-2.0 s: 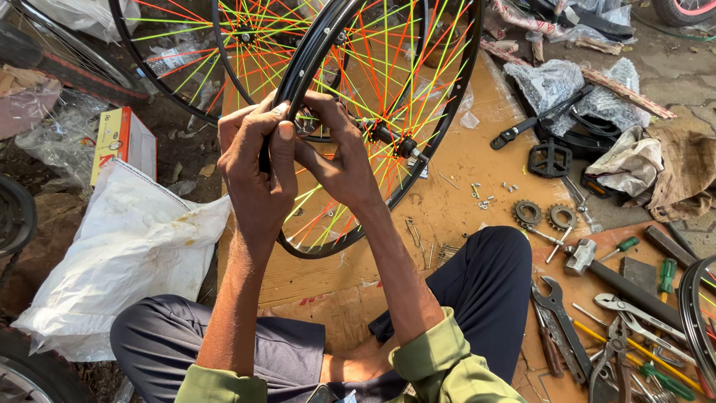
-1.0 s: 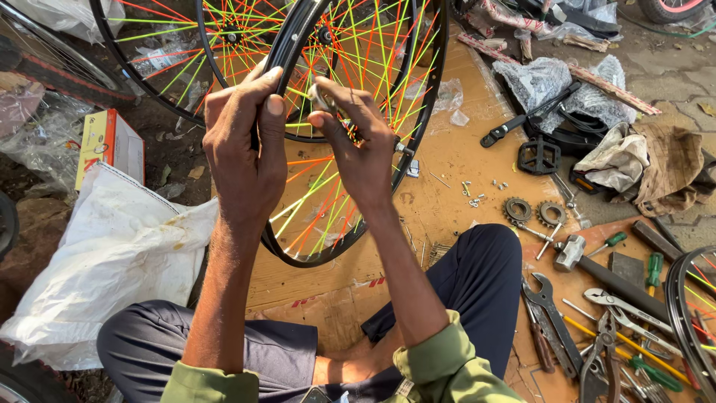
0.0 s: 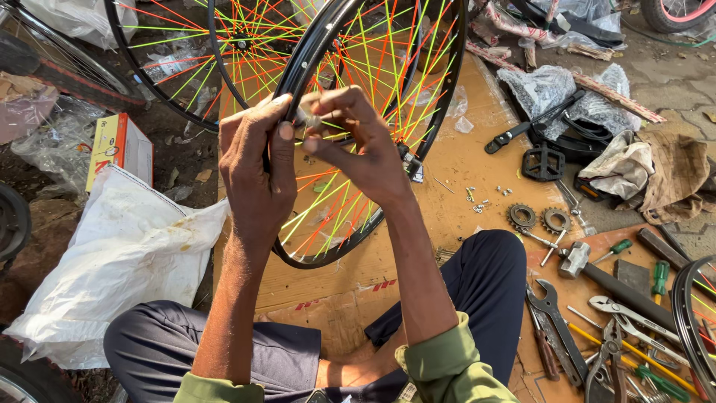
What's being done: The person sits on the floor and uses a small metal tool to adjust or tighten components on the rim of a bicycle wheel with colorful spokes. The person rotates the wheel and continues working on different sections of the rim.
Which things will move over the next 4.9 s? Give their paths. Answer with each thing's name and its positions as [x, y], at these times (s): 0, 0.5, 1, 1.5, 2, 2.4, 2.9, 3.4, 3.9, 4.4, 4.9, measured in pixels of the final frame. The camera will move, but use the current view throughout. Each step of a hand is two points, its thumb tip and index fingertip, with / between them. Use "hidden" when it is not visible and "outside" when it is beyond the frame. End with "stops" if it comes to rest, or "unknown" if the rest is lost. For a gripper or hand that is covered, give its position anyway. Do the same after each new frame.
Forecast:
round metal spoke wrench: [309, 110] [301, 113] [299, 113] [295, 116] [298, 116] [301, 114] [296, 112] [296, 119] [306, 119] [301, 112] [295, 120]
right hand: [299, 138]/[317, 109] [295, 135]/[313, 103] [292, 129]/[311, 100] [291, 123]/[305, 101] [287, 122]/[305, 102] [289, 135]/[314, 128] [300, 102]/[300, 106] [288, 142]/[297, 111] [300, 131]/[312, 119] [292, 129]/[317, 107] [297, 133]/[293, 100]

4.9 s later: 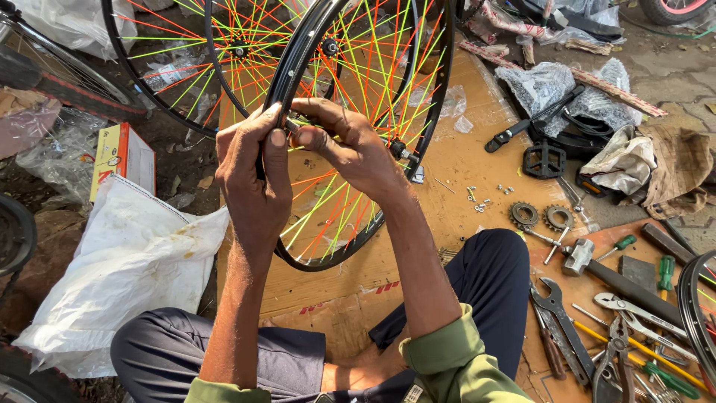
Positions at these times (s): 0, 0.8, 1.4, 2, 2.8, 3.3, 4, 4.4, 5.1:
round metal spoke wrench: [293, 125] [314, 112] [309, 98] [305, 101] [299, 108] [289, 113] [288, 107] [296, 113] [287, 110]
left hand: [279, 132]/[280, 115] [275, 89]/[283, 78] [279, 94]/[287, 83] [286, 98]/[291, 79] [278, 105]/[285, 86] [268, 108]/[273, 94] [267, 112]/[272, 98] [275, 112]/[277, 102] [269, 111]/[270, 106]
right hand: [295, 138]/[290, 106] [329, 116]/[333, 95] [313, 118]/[321, 87] [285, 105]/[286, 84] [280, 108]/[283, 84] [273, 117]/[279, 94] [283, 124]/[288, 101] [274, 118]/[278, 94] [286, 130]/[292, 113]

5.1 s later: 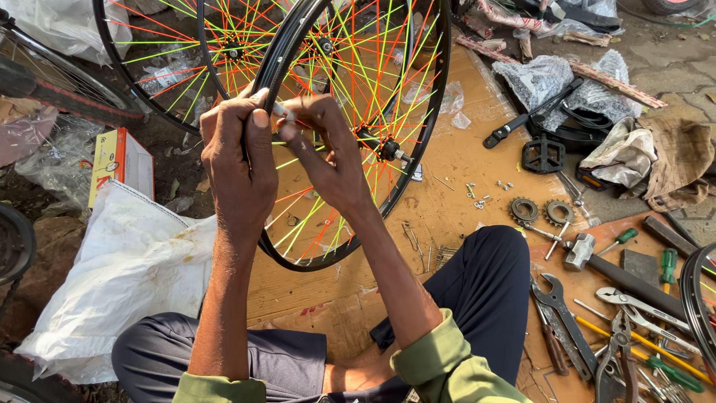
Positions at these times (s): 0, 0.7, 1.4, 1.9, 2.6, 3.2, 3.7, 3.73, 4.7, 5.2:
round metal spoke wrench: [282, 112] [289, 112] [302, 103] [295, 115] [298, 125] [296, 127] [295, 128] [294, 128] [293, 128] [309, 114]
left hand: [263, 113]/[264, 108] [268, 120]/[269, 116] [264, 141]/[266, 127] [279, 133]/[273, 103] [275, 131]/[277, 105] [275, 134]/[278, 110] [272, 134]/[273, 110] [272, 134]/[273, 111] [276, 141]/[276, 119] [272, 102]/[278, 85]
right hand: [281, 132]/[287, 115] [295, 99]/[287, 103] [307, 117]/[304, 77] [292, 135]/[300, 112] [280, 130]/[288, 108] [287, 142]/[295, 115] [278, 142]/[284, 115] [281, 144]/[287, 115] [301, 135]/[304, 131] [306, 136]/[319, 94]

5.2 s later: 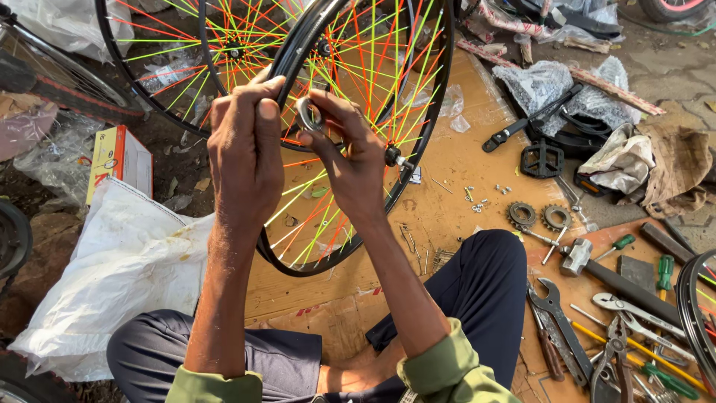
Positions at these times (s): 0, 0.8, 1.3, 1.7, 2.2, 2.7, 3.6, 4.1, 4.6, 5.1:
round metal spoke wrench: [309, 114] [292, 112] [292, 116] [291, 116] [297, 114] [304, 118] [303, 113] [321, 116] [307, 110] [294, 109]
left hand: [271, 102]/[277, 85] [271, 112]/[274, 94] [274, 118]/[276, 101] [273, 117]/[275, 102] [271, 119]/[273, 106] [278, 122]/[280, 108] [281, 119]/[281, 105] [277, 128]/[277, 113] [267, 145]/[268, 128] [275, 113]/[272, 102]
right hand: [305, 136]/[318, 95] [287, 127]/[295, 98] [295, 128]/[302, 108] [279, 129]/[286, 97] [292, 126]/[301, 108] [295, 126]/[301, 116] [294, 133]/[304, 113] [307, 134]/[329, 106] [293, 115]/[302, 90] [292, 123]/[308, 108]

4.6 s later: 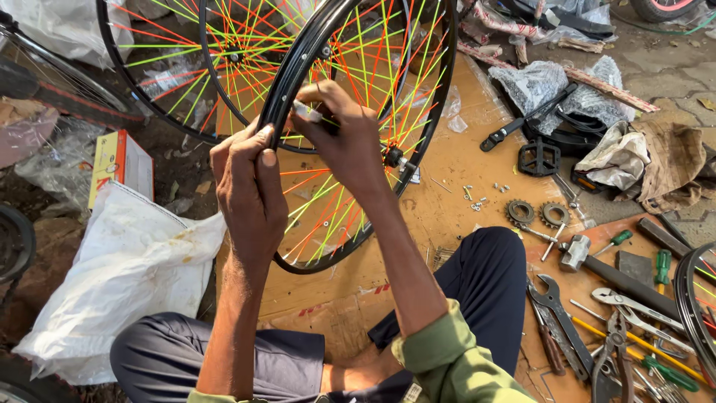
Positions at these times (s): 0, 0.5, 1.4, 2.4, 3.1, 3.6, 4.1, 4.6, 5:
round metal spoke wrench: [307, 112] [294, 111] [296, 109] [294, 115] [300, 122] [322, 107] [302, 112] [308, 107] [300, 117]
left hand: [268, 146]/[270, 130] [276, 115]/[273, 104] [273, 114]/[273, 102] [276, 121]/[274, 109] [278, 121]/[276, 113] [278, 134]/[274, 124] [283, 152]/[278, 145] [283, 156]/[281, 147] [277, 152]/[267, 133]
right hand: [293, 117]/[301, 92] [292, 124]/[308, 110] [291, 120]/[309, 108] [298, 102]/[300, 112] [284, 134]/[288, 109] [320, 117]/[329, 108] [308, 107]/[313, 114] [303, 124]/[308, 114] [292, 140]/[309, 129]

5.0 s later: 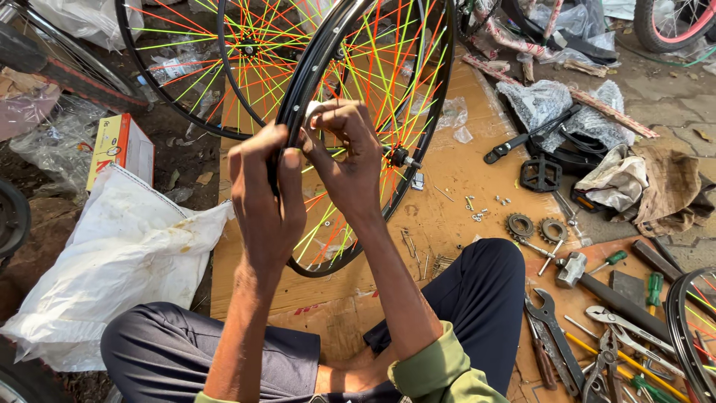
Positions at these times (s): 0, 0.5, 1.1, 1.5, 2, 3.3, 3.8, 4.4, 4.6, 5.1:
round metal spoke wrench: [314, 114] [327, 98] [319, 107] [322, 118] [321, 120] [318, 108] [316, 129] [317, 98] [313, 112] [314, 115]
left hand: [291, 147]/[283, 127] [299, 99]/[301, 67] [292, 124]/[296, 89] [295, 126]/[300, 93] [298, 128]/[301, 94] [294, 130]/[296, 98] [292, 113]/[293, 85] [300, 105]/[304, 79] [297, 111]/[301, 83] [297, 115]/[300, 88]
right hand: [304, 136]/[322, 127] [333, 108]/[331, 78] [321, 122]/[326, 119] [332, 103]/[323, 95] [301, 117]/[305, 100] [316, 123]/[322, 112] [308, 146]/[328, 124] [306, 110]/[312, 75] [299, 118]/[303, 90] [292, 117]/[292, 88]

